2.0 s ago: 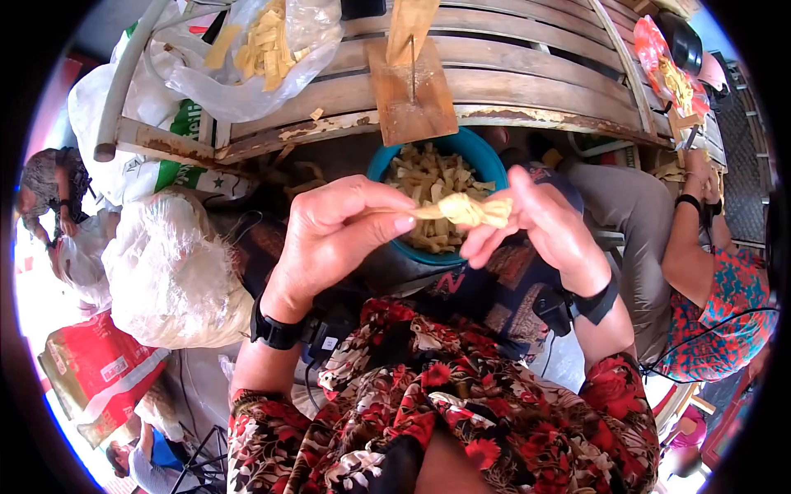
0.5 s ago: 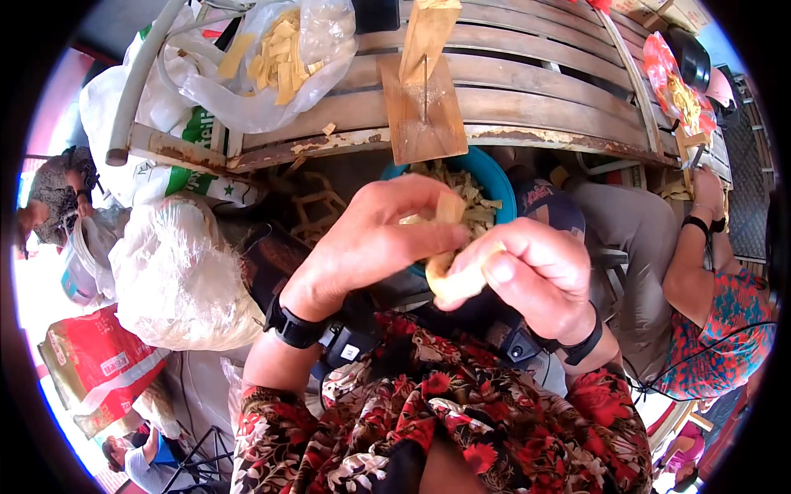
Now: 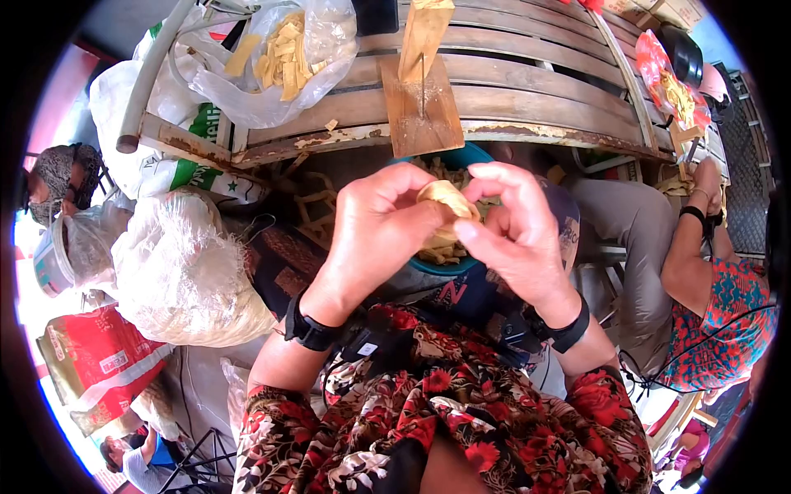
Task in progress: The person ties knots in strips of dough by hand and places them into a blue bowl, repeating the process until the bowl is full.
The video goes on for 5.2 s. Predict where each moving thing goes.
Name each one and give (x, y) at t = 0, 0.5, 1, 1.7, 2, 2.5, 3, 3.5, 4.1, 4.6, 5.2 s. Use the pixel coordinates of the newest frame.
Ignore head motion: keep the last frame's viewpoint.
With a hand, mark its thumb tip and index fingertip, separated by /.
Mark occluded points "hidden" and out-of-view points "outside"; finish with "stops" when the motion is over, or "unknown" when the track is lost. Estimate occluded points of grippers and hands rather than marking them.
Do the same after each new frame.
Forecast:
long pale yellow dough strip: (447, 204) (446, 216) (447, 190) (420, 135) (404, 102) (457, 169) (449, 224) (449, 229) (455, 219) (434, 219) (411, 107)
left hand: (442, 205)/(445, 190) (440, 207)/(462, 222) (405, 205)/(407, 200) (400, 134)/(397, 138) (400, 102)/(385, 112) (415, 179)/(420, 196) (450, 212)/(456, 191) (437, 204)/(445, 181) (410, 221)/(409, 214) (403, 224)/(399, 210) (403, 111)/(393, 117)
right hand: (468, 222)/(477, 174) (475, 214)/(482, 169) (516, 192)/(486, 210) (448, 131)/(451, 149) (450, 103)/(460, 111) (513, 143)/(490, 159) (461, 206)/(453, 215) (481, 220)/(461, 167) (491, 215)/(489, 243) (468, 216)/(472, 258) (449, 109)/(466, 122)

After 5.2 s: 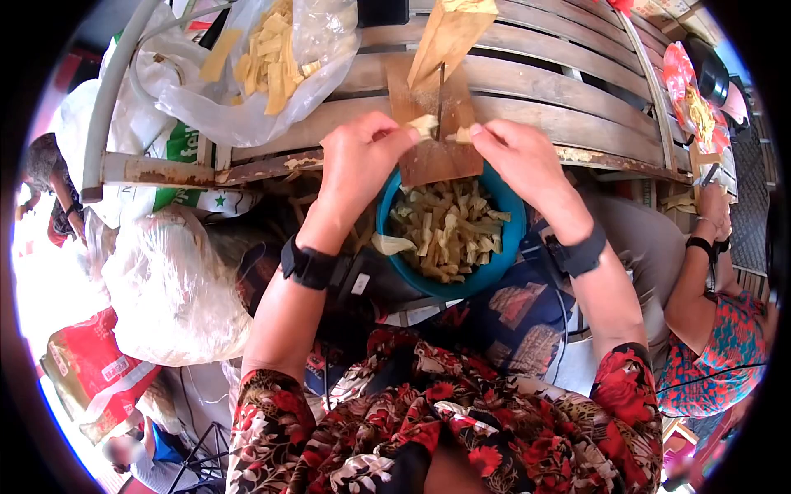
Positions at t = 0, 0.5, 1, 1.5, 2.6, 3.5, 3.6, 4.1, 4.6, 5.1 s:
long pale yellow dough strip: (424, 127) (472, 337) (465, 275) (472, 315) (444, 256) (512, 216) (479, 339) (466, 278) (469, 319) (478, 301)
left hand: (414, 133)/(402, 137) (482, 281)/(471, 261) (459, 261)/(458, 247) (466, 295)/(481, 289) (404, 241)/(400, 230) (435, 256)/(446, 248) (475, 291)/(476, 276) (468, 274)/(469, 256) (467, 305)/(487, 303) (426, 288)/(427, 282)
right hand: (471, 134)/(488, 146) (538, 336)/(523, 312) (498, 282)/(509, 239) (510, 323)/(492, 240) (481, 262)/(484, 292) (601, 195)/(561, 187) (538, 356)/(508, 342) (501, 294)/(508, 247) (501, 314)/(495, 242) (526, 315)/(519, 343)

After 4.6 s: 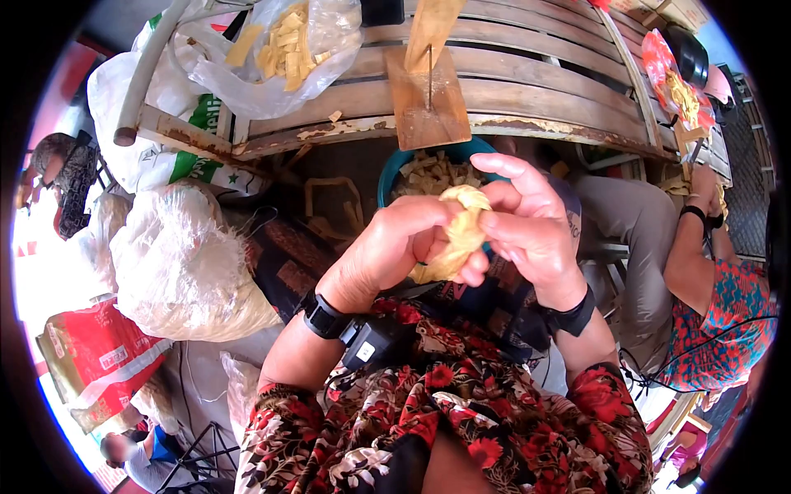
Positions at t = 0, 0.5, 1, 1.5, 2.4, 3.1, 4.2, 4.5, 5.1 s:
long pale yellow dough strip: (460, 230) (467, 213) (442, 197) (408, 97) (464, 216) (468, 228) (458, 212) (401, 100) (434, 97)
left hand: (456, 212)/(476, 220) (420, 206)/(420, 203) (414, 198)/(415, 182) (411, 95)/(395, 105) (470, 197)/(473, 162) (450, 195)/(460, 189) (432, 217)/(435, 199) (375, 133)/(372, 129) (416, 95)/(407, 102)
right hand: (487, 217)/(475, 160) (511, 221)/(511, 257) (468, 195)/(479, 232) (459, 95)/(471, 110) (487, 174)/(476, 180) (500, 224)/(471, 167) (465, 204)/(462, 245) (490, 156)/(491, 176) (454, 96)/(464, 95)

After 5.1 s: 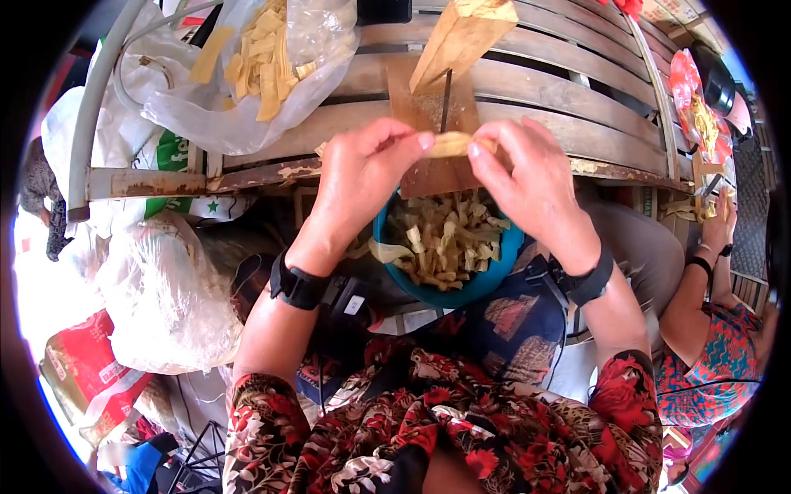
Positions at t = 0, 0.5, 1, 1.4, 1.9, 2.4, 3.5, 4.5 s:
long pale yellow dough strip: (450, 144) (486, 175) (476, 357) (465, 331) (475, 365) (487, 333) (448, 134) (457, 327)
left hand: (427, 141)/(415, 145) (488, 202)/(485, 191) (432, 314)/(466, 289) (451, 322)/(465, 295) (471, 343)/(484, 317) (483, 371)/(490, 327) (420, 141)/(401, 137) (423, 319)/(446, 310)
right hand: (478, 149)/(489, 145) (508, 178)/(493, 170) (540, 364)/(523, 356) (510, 312)/(513, 293) (510, 370)/(492, 300) (512, 349)/(496, 361) (474, 138)/(480, 141) (515, 321)/(503, 320)

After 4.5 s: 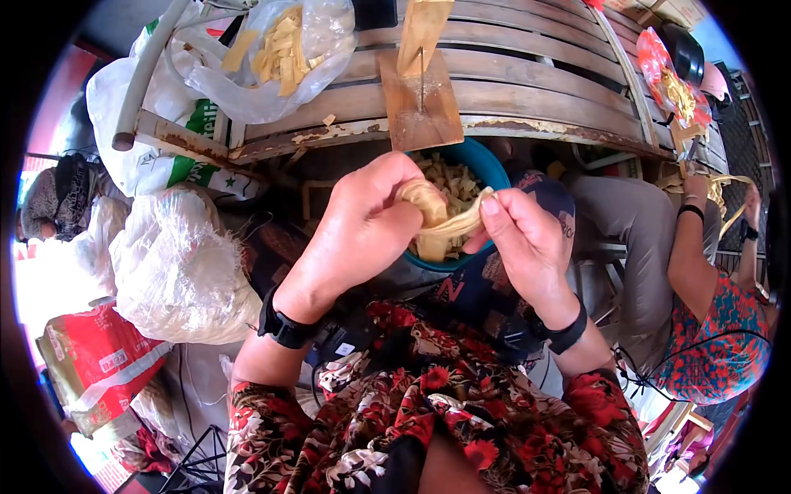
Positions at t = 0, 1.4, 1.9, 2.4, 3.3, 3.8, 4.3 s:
long pale yellow dough strip: (435, 217) (461, 225) (447, 252) (438, 252) (463, 241) (423, 269) (433, 262)
left hand: (405, 211)/(423, 199) (407, 226)/(408, 217) (410, 257)/(423, 233) (400, 264)/(390, 242) (441, 290)/(452, 259) (402, 247)/(402, 241) (408, 269)/(420, 250)
right hand: (485, 205)/(478, 217) (508, 232)/(490, 253) (473, 247)/(478, 292) (448, 253)/(439, 286) (465, 245)/(442, 239) (426, 283)/(427, 265) (425, 279)/(428, 264)

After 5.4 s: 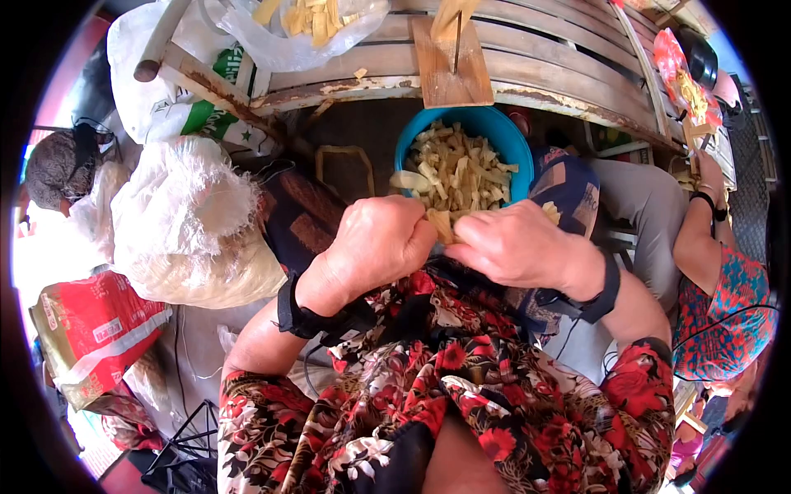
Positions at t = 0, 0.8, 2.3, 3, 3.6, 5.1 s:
long pale yellow dough strip: (441, 226) (477, 224) (487, 91) (460, 58) (488, 130) hidden
left hand: (420, 219)/(410, 221) (457, 219)/(445, 252) (473, 81)/(472, 62) (446, 52)/(438, 57) (326, 1)/outside (528, 207)/(540, 150)
right hand: (457, 253)/(477, 239) (515, 229)/(524, 224) (483, 60)/(475, 100) (476, 59)/(478, 69) (494, 130)/(500, 136) (498, 217)/(499, 219)

